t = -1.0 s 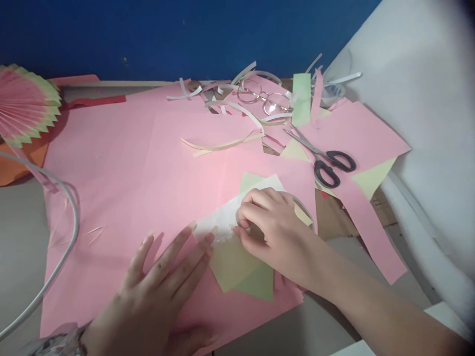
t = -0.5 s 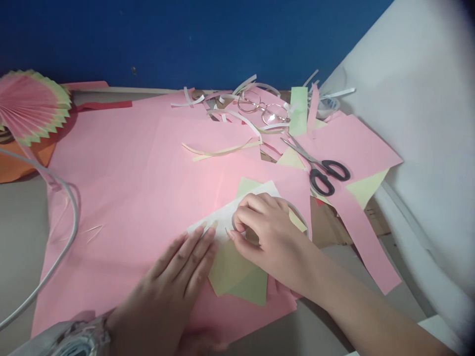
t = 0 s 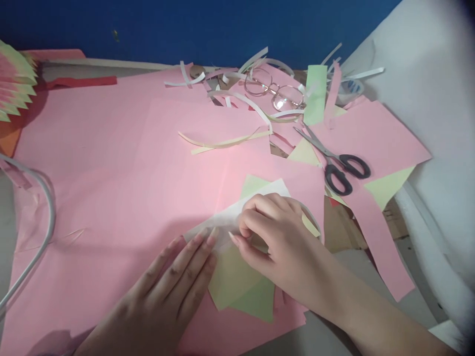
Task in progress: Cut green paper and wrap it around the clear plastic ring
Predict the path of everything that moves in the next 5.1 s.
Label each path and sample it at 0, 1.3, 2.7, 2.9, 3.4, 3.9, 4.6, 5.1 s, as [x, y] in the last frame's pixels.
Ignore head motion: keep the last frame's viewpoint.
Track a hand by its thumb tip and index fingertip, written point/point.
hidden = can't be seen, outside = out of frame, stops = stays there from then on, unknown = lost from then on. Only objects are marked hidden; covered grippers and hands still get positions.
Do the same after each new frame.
pale yellow paper with glossy white strip: [232, 252] [232, 253] [236, 255] [235, 256] [235, 256] [226, 266] [228, 266] [230, 267]
clear plastic ring: [275, 233] [275, 235] [277, 235] [280, 236] [288, 232] [277, 241] stops
green paper sheet: [257, 298] [257, 298] [257, 298] [257, 298] [257, 298] [246, 318] stops
left hand: [218, 354]/[219, 260] [213, 349]/[223, 261] [222, 322]/[235, 249] [222, 324]/[232, 249] [225, 325]/[232, 249] [226, 348]/[220, 270] [225, 340]/[227, 259] [219, 330]/[226, 262]
right hand: [241, 232]/[253, 242] [245, 232]/[253, 243] [248, 234]/[254, 243] [246, 234]/[257, 241] [253, 229]/[264, 233] [249, 237]/[253, 246] stops

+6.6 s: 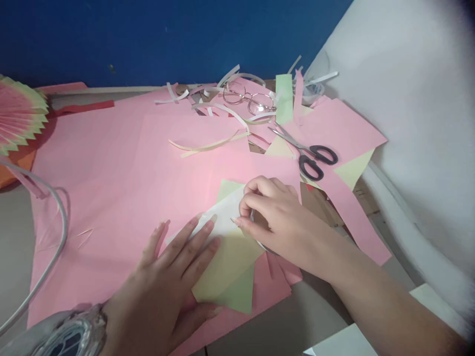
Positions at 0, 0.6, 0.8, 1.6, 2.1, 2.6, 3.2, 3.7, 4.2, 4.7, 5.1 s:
pale yellow paper with glossy white strip: [224, 247] [224, 259] [223, 258] [226, 259] [225, 261] [220, 264] [221, 263] [225, 263] [224, 264] [217, 271] [219, 273]
clear plastic ring: [270, 218] [259, 221] [259, 221] [261, 220] [263, 223] [262, 222] [262, 222] [261, 222] [269, 219] [258, 225] [256, 224]
green paper sheet: [239, 295] [237, 303] [238, 297] [238, 297] [235, 307] [227, 322] [229, 315] [229, 315] [227, 315] [213, 321] [200, 216]
left hand: [217, 301]/[224, 244] [221, 318]/[222, 247] [219, 321]/[222, 247] [229, 316]/[230, 241] [225, 323]/[224, 245] [222, 329]/[216, 260] [224, 321]/[223, 249] [229, 315]/[229, 241] [227, 315]/[230, 243] [223, 334]/[217, 260] [225, 325]/[224, 249]
right hand: [244, 215]/[252, 224] [239, 223]/[248, 232] [238, 224]/[247, 232] [241, 222]/[249, 231] [243, 231]/[248, 236] [243, 227]/[245, 238] [240, 224]/[245, 234] [243, 226]/[248, 235] [251, 226]/[253, 227] [242, 237]/[239, 239] [233, 229]/[241, 236]

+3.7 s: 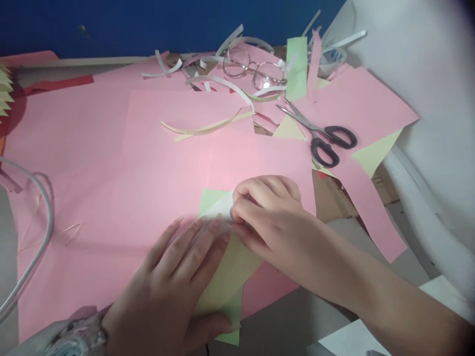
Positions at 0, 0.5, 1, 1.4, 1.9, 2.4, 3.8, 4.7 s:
pale yellow paper with glossy white strip: [226, 259] [225, 260] [218, 267] [220, 270] [219, 270] [215, 271] [219, 272] [219, 271]
clear plastic ring: [267, 216] [277, 212] [263, 219] [261, 218] [261, 218] [265, 215] [271, 215] [271, 217]
green paper sheet: [232, 312] [229, 318] [213, 326] [197, 210] [197, 210] outside [206, 354] outside
left hand: [232, 313]/[231, 236] [229, 313]/[232, 238] [225, 332]/[217, 256] [227, 322]/[225, 245] [224, 320]/[225, 244] [223, 323]/[227, 245] [235, 323]/[234, 239] [234, 314]/[233, 238]
right hand: [246, 219]/[252, 229] [256, 220]/[258, 221] [245, 232]/[242, 235] [235, 224]/[244, 231] [238, 224]/[243, 232] [246, 224]/[246, 232] [255, 223]/[250, 229] [246, 219]/[253, 229]

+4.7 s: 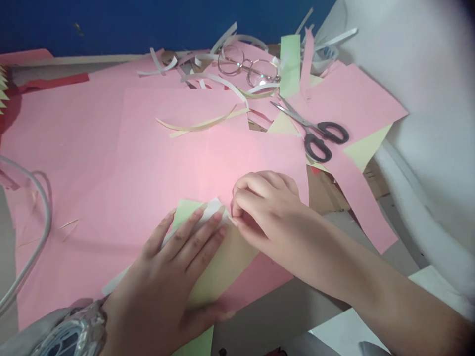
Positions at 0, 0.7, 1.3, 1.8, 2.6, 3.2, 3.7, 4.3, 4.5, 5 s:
pale yellow paper with glossy white strip: [215, 263] [215, 269] [221, 266] [221, 263] [218, 266] [182, 305] [199, 289] [223, 293] [225, 298] [163, 314]
clear plastic ring: [265, 210] [273, 205] [270, 206] [271, 206] [269, 206] [267, 219] [262, 215] [265, 213] [266, 214] [256, 174]
left hand: [230, 305]/[228, 232] [229, 311]/[231, 233] [231, 291]/[231, 230] [232, 288]/[235, 226] [236, 286]/[240, 227] [210, 249]/[202, 204] [236, 229]/[219, 227] [208, 242]/[218, 251] [208, 245]/[217, 256] [235, 211]/[200, 207]
right hand: [241, 212]/[247, 222] [255, 198]/[253, 208] [257, 200]/[253, 209] [257, 198]/[254, 209] [253, 196]/[249, 207] [260, 251]/[267, 254] [249, 230]/[249, 232] [254, 233]/[255, 239] [259, 235]/[260, 243] [286, 211]/[274, 192]

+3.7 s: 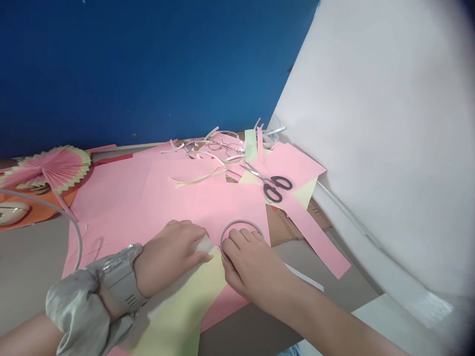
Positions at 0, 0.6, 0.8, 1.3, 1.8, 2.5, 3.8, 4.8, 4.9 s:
pale yellow paper with glossy white strip: [186, 295] [203, 301] [204, 303] [162, 294] [164, 289] [169, 279] [172, 276] [163, 281] [166, 279]
clear plastic ring: [242, 245] [243, 244] [243, 244] [230, 211] [227, 215] stops
black-handled scissors: [267, 182] [267, 182] [267, 182] [267, 182] [267, 182] [269, 182] hidden hidden [240, 252]
left hand: [214, 249]/[204, 249] [195, 259]/[203, 270] [195, 261]/[201, 272] [208, 232]/[190, 230] [208, 231]/[197, 234] [205, 236]/[205, 236] [205, 232]/[195, 243] [200, 224]/[180, 228] [201, 225]/[180, 227]
right hand: [226, 254]/[228, 256] [229, 255]/[231, 261] [231, 256]/[234, 264] [238, 232]/[232, 221] [173, 339]/[159, 298] [275, 191]/[284, 192] unknown

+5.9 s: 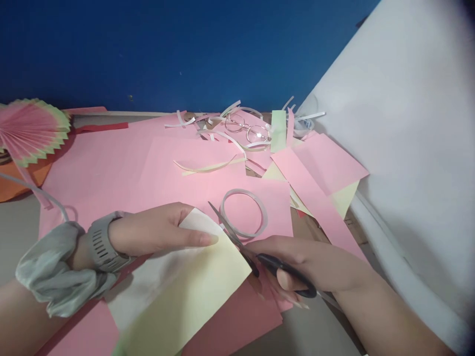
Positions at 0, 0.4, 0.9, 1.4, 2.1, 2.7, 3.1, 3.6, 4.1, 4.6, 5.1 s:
black-handled scissors: [251, 255] [246, 256] [245, 255] [242, 253] [243, 255] [242, 253] stops
left hand: [219, 241]/[221, 257] [219, 244]/[223, 264] [218, 241]/[225, 265] [218, 242]/[217, 266] [217, 244]/[216, 266] [216, 243]/[187, 257] [216, 243]/[191, 262] [215, 244]/[222, 259] [215, 245]/[223, 261] [213, 245]/[221, 259] [214, 245]/[223, 257]
right hand: [260, 277]/[253, 286] [255, 281]/[253, 283] [253, 283]/[244, 280] [256, 276]/[233, 270] [257, 281]/[235, 277] [262, 275]/[236, 275] [257, 274]/[241, 280] [253, 271]/[254, 280] [251, 270]/[258, 279] [248, 269]/[256, 278] [243, 267]/[253, 278]

